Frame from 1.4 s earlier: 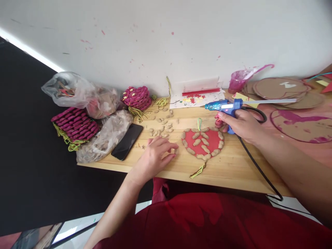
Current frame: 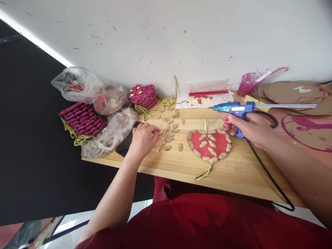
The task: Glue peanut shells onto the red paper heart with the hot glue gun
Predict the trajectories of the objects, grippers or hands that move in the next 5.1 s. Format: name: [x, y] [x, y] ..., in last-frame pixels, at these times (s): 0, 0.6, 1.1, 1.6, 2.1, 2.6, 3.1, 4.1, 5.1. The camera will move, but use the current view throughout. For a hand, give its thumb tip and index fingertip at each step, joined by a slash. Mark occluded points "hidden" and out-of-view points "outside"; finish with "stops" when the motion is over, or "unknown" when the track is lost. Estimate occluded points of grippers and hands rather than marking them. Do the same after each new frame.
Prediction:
pale peanut shell: [168, 148] [169, 147] [178, 158] [180, 157] stops
left hand: [157, 133]/[158, 133] [167, 141]/[169, 141] [166, 148]/[172, 148] [176, 159]/[177, 156] [176, 157]/[183, 155] [159, 147]/[164, 140] [168, 153]/[170, 152] [167, 149]/[167, 152] [159, 133]/[161, 132]

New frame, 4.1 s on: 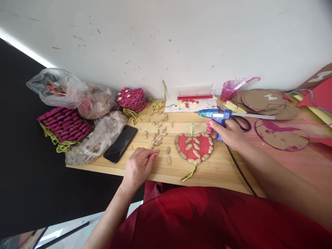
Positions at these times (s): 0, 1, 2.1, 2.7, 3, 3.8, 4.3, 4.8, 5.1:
left hand: [155, 153]/[156, 155] [148, 137]/[150, 136] [156, 131]/[157, 131] [190, 154]/[191, 152] [190, 154]/[192, 153] [188, 153]/[189, 153] [187, 151]/[189, 151] [183, 178]/[174, 187] [177, 176]/[172, 185]

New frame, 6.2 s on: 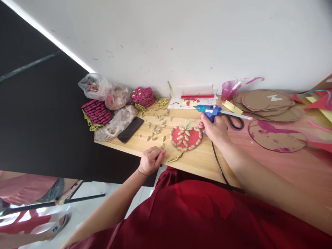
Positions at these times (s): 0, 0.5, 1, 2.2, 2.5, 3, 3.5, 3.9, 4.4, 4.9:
blue hot glue gun: [209, 111] [211, 112] [211, 111] [210, 111] [211, 109] [213, 107] [212, 104] [220, 110] [217, 114] [217, 115]
small peanut shell: hidden hidden hidden [160, 119] [172, 130] [177, 133] [173, 132] [160, 129] [151, 129] [148, 126]
left hand: [164, 151]/[160, 159] [162, 153]/[161, 159] [157, 135]/[161, 129] [160, 119]/[162, 118] [171, 129]/[171, 130] [176, 133]/[178, 133] [172, 131]/[173, 133] [159, 128]/[160, 129] [149, 129]/[151, 130] [147, 127]/[145, 134]
right hand: [200, 113]/[200, 121] [200, 113]/[203, 118] [200, 112]/[203, 119] [199, 112]/[202, 119] [200, 109]/[202, 117] [203, 107]/[203, 116] [201, 106]/[200, 117] [208, 111]/[207, 120] [208, 115]/[206, 122] [208, 116]/[206, 122]

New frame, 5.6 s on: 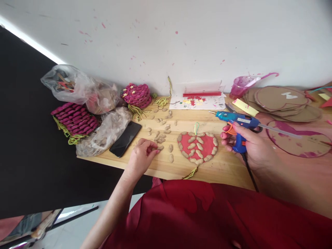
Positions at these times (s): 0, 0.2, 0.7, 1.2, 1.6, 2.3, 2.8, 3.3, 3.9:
blue hot glue gun: [242, 121] [242, 121] [240, 121] [240, 121] [240, 122] [245, 120] [246, 119] [248, 119] [245, 129]
hollow peanut shell half: hidden hidden hidden hidden [154, 146] hidden hidden hidden [194, 126]
left hand: [157, 149]/[156, 148] [162, 149]/[162, 149] [171, 153]/[175, 151] [147, 141]/[147, 138] [155, 148]/[155, 142] [185, 136]/[187, 137] [200, 139]/[200, 139] [203, 140]/[199, 140] [195, 128]/[190, 129]
right hand: [229, 123]/[227, 129] [229, 123]/[226, 129] [227, 125]/[225, 130] [228, 124]/[225, 130] [227, 124]/[225, 130] [231, 122]/[228, 130] [231, 122]/[228, 130] [233, 122]/[230, 130] [236, 136]/[224, 146]

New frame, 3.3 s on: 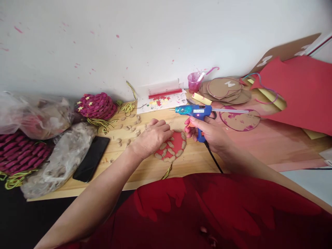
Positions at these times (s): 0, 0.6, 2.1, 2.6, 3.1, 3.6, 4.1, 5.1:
blue hot glue gun: [198, 111] [194, 122] [189, 126] [189, 126] [188, 127] [187, 128] [186, 132] [186, 133]
left hand: [171, 137]/[168, 139] [155, 130]/[154, 131] [154, 133]/[154, 134] [153, 133]/[153, 134] [152, 133]/[152, 133] [151, 132]/[151, 133] stops
right hand: [186, 116]/[188, 124] [188, 129]/[184, 140] [183, 134]/[186, 144] [182, 135]/[187, 145] [182, 135]/[186, 146] [180, 137]/[184, 146] [180, 142]/[185, 150] [180, 142]/[186, 151]

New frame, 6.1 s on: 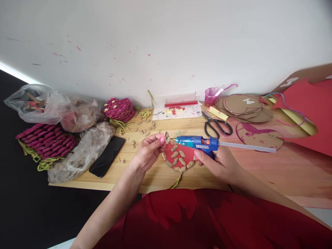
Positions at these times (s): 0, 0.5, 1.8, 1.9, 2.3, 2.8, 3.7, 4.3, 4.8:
blue hot glue gun: [201, 143] [208, 128] [205, 128] stops
hollow peanut shell half: [167, 137] [183, 145] stops
left hand: [167, 138]/[164, 140] [179, 148]/[183, 150] [181, 147]/[183, 146] stops
right hand: [195, 150]/[200, 158] [201, 131]/[199, 138] [199, 132]/[198, 140] stops

